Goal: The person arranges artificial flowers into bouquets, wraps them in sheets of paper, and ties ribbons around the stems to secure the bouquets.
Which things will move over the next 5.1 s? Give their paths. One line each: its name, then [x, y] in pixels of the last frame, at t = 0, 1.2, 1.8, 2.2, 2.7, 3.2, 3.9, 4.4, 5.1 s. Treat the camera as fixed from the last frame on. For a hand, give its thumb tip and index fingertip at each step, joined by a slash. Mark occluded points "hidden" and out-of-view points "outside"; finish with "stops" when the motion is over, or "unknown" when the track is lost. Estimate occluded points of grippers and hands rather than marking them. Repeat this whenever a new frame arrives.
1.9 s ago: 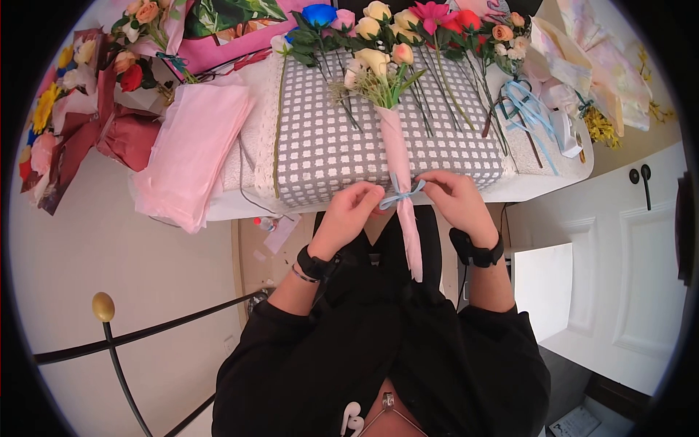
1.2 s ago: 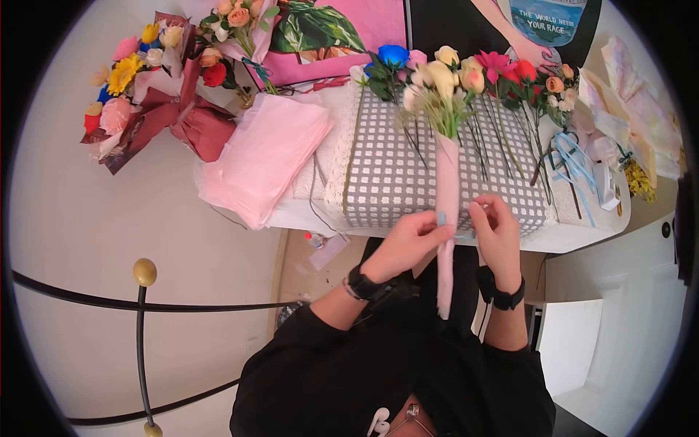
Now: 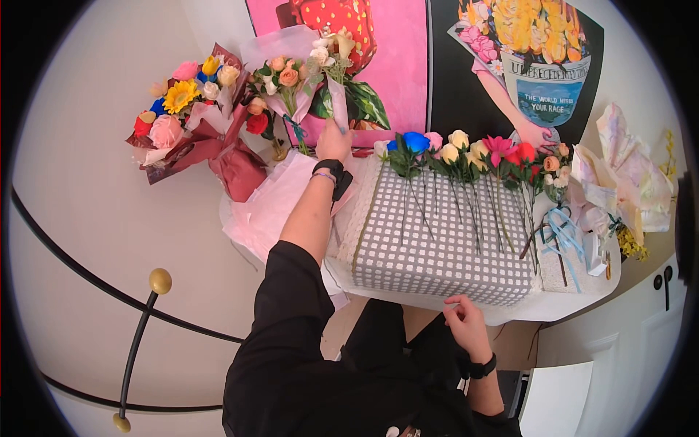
slim pink-wrapped bouquet with blue ribbon: [337, 98] [349, 101] [355, 97] [377, 83] [576, 236] hidden [653, 147] [660, 156] [649, 158]
left hand: [351, 130]/[335, 127] [361, 124]/[349, 115] [364, 118]/[357, 115] [391, 110]/[383, 104] [554, 260]/[557, 239] [523, 345]/[521, 343] [507, 344]/[505, 342] stops
right hand: [448, 309]/[449, 304] [440, 315]/[440, 310] [434, 319]/[435, 315] [470, 288]/[470, 277] [573, 233]/[577, 218] unknown

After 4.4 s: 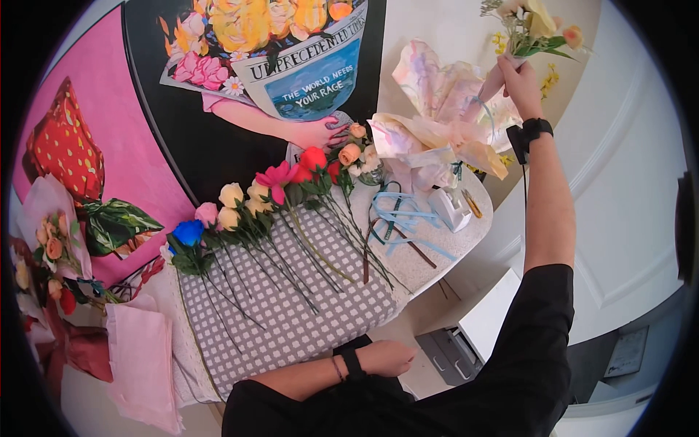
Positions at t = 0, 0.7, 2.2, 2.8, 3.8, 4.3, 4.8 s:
slim pink-wrapped bouquet with blue ribbon: [499, 73] [481, 80] [494, 113] [500, 124] [500, 119] [457, 83] [434, 86]
right hand: [498, 58]/[503, 66] [471, 71]/[478, 79] [483, 111]/[485, 118] [492, 117]/[494, 126] [491, 113]/[490, 122] [456, 81]/[463, 84] [430, 91]/[441, 94]

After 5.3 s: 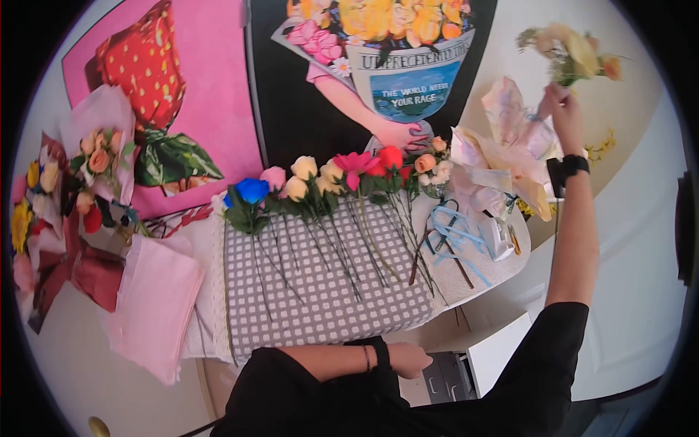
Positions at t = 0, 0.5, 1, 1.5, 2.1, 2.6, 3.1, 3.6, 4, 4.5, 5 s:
slim pink-wrapped bouquet with blue ribbon: [553, 98] [463, 110] [169, 168] [167, 160] [172, 168] stops
pink wrapping paper sheet: [156, 304] [156, 304] [156, 304] [156, 304] [156, 304] [156, 304] [156, 304] [156, 304] [154, 305] [146, 307] [299, 318]
left hand: [417, 370]/[415, 367] [430, 375]/[426, 373] [233, 386]/[232, 378] [203, 401]/[203, 394] [214, 409]/[215, 402] [305, 405]/[307, 397] [299, 381]/[299, 374] [186, 333]/[165, 311] [181, 333]/[171, 324] [156, 340]/[153, 332] [319, 376]/[317, 362]
right hand: [545, 89]/[551, 94] [459, 108]/[447, 103] [162, 179]/[170, 173] [159, 166]/[169, 157] [154, 227]/[161, 211] outside outside [344, 377]/[336, 373] [344, 361]/[338, 357] [337, 365]/[333, 362] [328, 357]/[323, 349]

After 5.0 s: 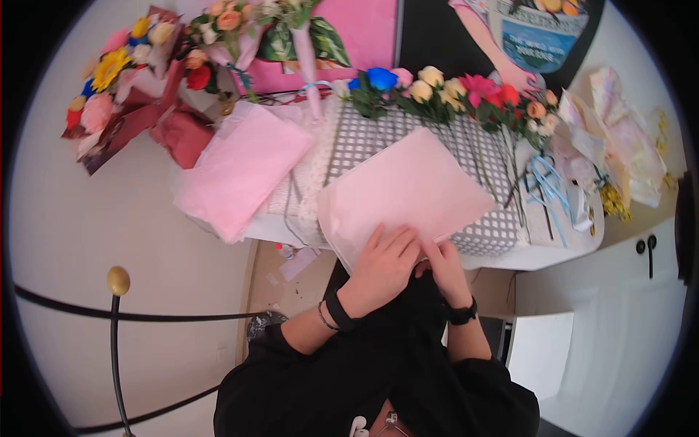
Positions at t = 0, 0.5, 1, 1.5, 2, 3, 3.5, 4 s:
pink wrapping paper sheet: [402, 197] [416, 217] [417, 212] [429, 213] [440, 195] [442, 182] stops
left hand: [408, 256]/[413, 238] [355, 240]/[371, 215] [370, 254]/[400, 229] [366, 245]/[390, 227] [415, 256]/[429, 246] [422, 246]/[432, 239] [425, 242]/[432, 238] [428, 242]/[432, 237]
right hand: [419, 243]/[414, 237] [452, 237]/[451, 222] [449, 229]/[447, 217] [459, 234]/[456, 219] [463, 267]/[469, 237] [455, 255]/[454, 244] [445, 256]/[451, 245] [447, 247]/[452, 242]

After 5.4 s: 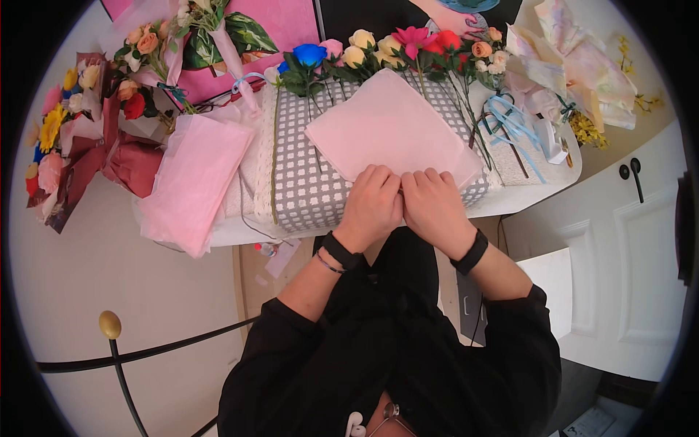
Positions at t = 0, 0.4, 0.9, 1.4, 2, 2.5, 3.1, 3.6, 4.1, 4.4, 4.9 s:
pink wrapping paper sheet: [393, 137] [396, 136] [396, 137] [402, 137] [401, 136] [406, 135] [414, 141] [417, 150] [410, 153] [401, 155] [409, 156]
left hand: [392, 193]/[396, 186] [397, 191]/[400, 178] [404, 185]/[405, 178] [401, 190]/[399, 178] [406, 189]/[402, 176] [414, 183]/[407, 171] [410, 188]/[403, 173] [388, 196]/[383, 184] [380, 195]/[376, 185] [387, 196]/[387, 188] [397, 197]/[393, 184]
right hand: [411, 199]/[411, 190] [407, 192]/[413, 183] [422, 195]/[426, 185] [418, 195]/[423, 184] [427, 181]/[429, 174] [431, 180]/[432, 176] [425, 185]/[426, 179] [402, 195]/[404, 189] [394, 192]/[396, 185] [411, 189]/[411, 183] [419, 191]/[419, 187]

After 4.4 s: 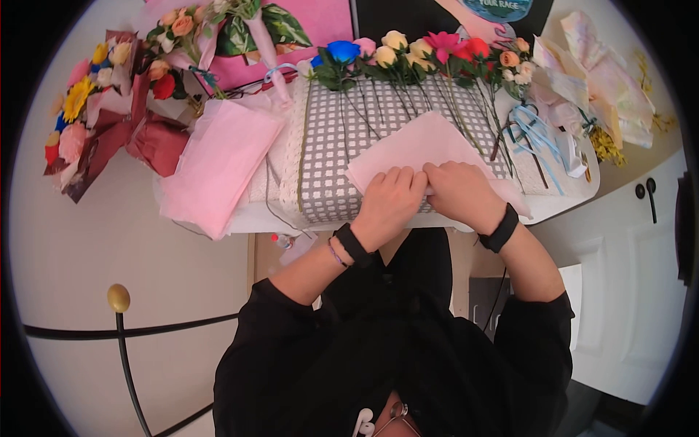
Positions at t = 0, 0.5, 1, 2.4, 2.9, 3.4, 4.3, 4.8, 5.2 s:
pink wrapping paper sheet: [429, 154] [437, 156] [442, 158] [462, 181] [462, 178] [463, 177] [459, 179] [453, 180] [446, 179]
left hand: [413, 193]/[414, 185] [422, 195]/[420, 182] [419, 202]/[415, 188] [420, 199]/[415, 185] [421, 195]/[412, 183] [431, 188]/[422, 175] [435, 188]/[421, 174] [433, 198]/[417, 186] [428, 195]/[413, 179]

